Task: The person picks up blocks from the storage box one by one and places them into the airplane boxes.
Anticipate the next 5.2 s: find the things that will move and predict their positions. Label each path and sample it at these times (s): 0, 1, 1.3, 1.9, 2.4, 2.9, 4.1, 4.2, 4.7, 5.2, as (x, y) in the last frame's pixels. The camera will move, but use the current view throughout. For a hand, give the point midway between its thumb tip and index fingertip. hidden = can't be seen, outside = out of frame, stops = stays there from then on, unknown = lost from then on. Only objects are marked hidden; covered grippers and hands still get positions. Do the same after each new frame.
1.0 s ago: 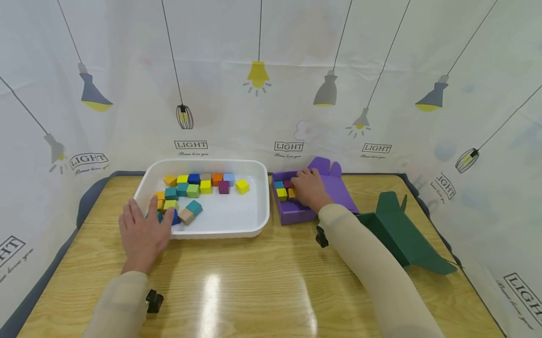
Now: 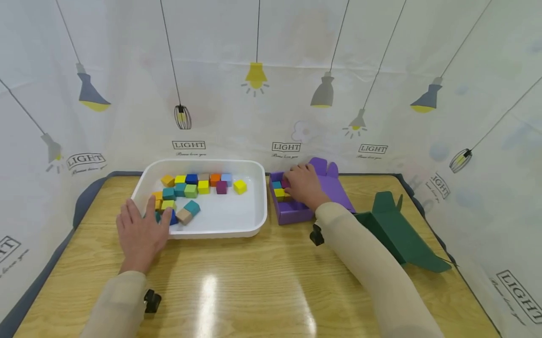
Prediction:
teal block: (192, 208) (192, 208) (192, 208) (192, 209) (200, 214) (204, 208) (277, 174) (284, 176) (295, 184) (296, 191)
right hand: (285, 186) (205, 207) (201, 210) (198, 208) (205, 207) (211, 204) (279, 174) (285, 176) (296, 184) (300, 188)

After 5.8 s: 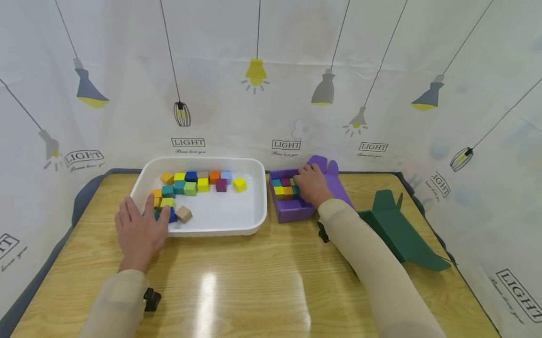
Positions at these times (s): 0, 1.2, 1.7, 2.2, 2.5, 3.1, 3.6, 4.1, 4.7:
white plastic tray: (200, 196) (203, 201) (207, 210) stops
yellow block: (240, 184) (240, 184) (240, 184) (240, 184) (246, 197) (246, 199) (244, 196) (253, 182) (288, 180)
left hand: (165, 199) (169, 203) (170, 210) (171, 199) unknown
right hand: (298, 185) (273, 180) (278, 179) (259, 190) (248, 192) (248, 194) (248, 194) (256, 182) (288, 181)

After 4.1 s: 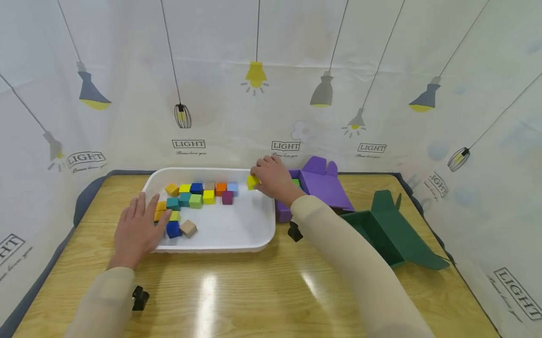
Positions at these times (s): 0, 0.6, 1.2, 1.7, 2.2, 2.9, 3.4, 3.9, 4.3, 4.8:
yellow block: (252, 182) (287, 180) (281, 197) stops
right hand: (256, 182) (288, 181) (283, 197) (281, 196) (282, 195) (274, 182) (246, 190) (230, 197) stops

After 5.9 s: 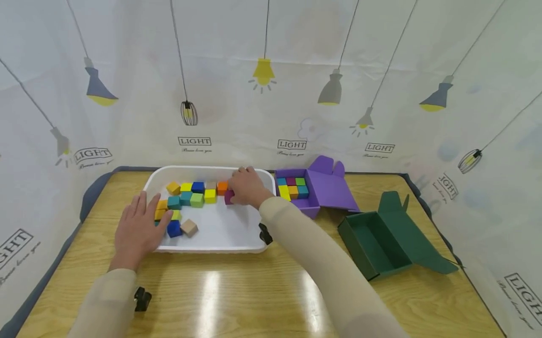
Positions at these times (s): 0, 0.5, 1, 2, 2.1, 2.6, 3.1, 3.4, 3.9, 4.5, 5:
white plastic tray: (208, 209) (208, 209) (208, 209) (208, 209) (208, 209) (208, 209) (208, 209) (209, 211) (210, 215) (210, 220) (208, 221)
dark magenta block: (229, 197) (255, 180) (295, 179) (295, 197) stops
right hand: (236, 195) (258, 180) (297, 181) (297, 195) (296, 196) (296, 197) (294, 190) (296, 187) (284, 185) (254, 190) (239, 195)

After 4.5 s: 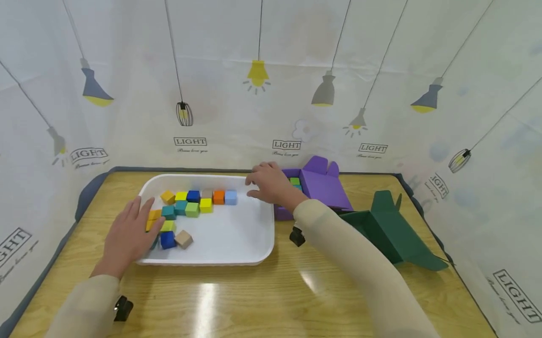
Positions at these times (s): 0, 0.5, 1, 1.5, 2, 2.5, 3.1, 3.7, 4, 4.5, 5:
light blue block: (230, 197) (230, 197) (227, 197) (227, 200) (234, 188) (275, 173) (297, 187) (297, 196) stops
right hand: (249, 190) (235, 194) (234, 198) (234, 200) (238, 188) (275, 173) (297, 186) (298, 194) (299, 195) (299, 194) (276, 188)

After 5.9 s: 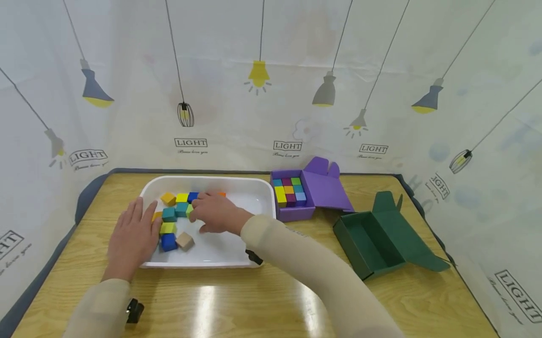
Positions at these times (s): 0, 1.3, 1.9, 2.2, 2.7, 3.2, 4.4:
plain wooden block: (185, 241) (189, 242) (203, 223) (226, 202) (265, 185) (290, 190) (283, 203)
right hand: (201, 225) (195, 237) (209, 219) (231, 202) (269, 185) (290, 190) (285, 202)

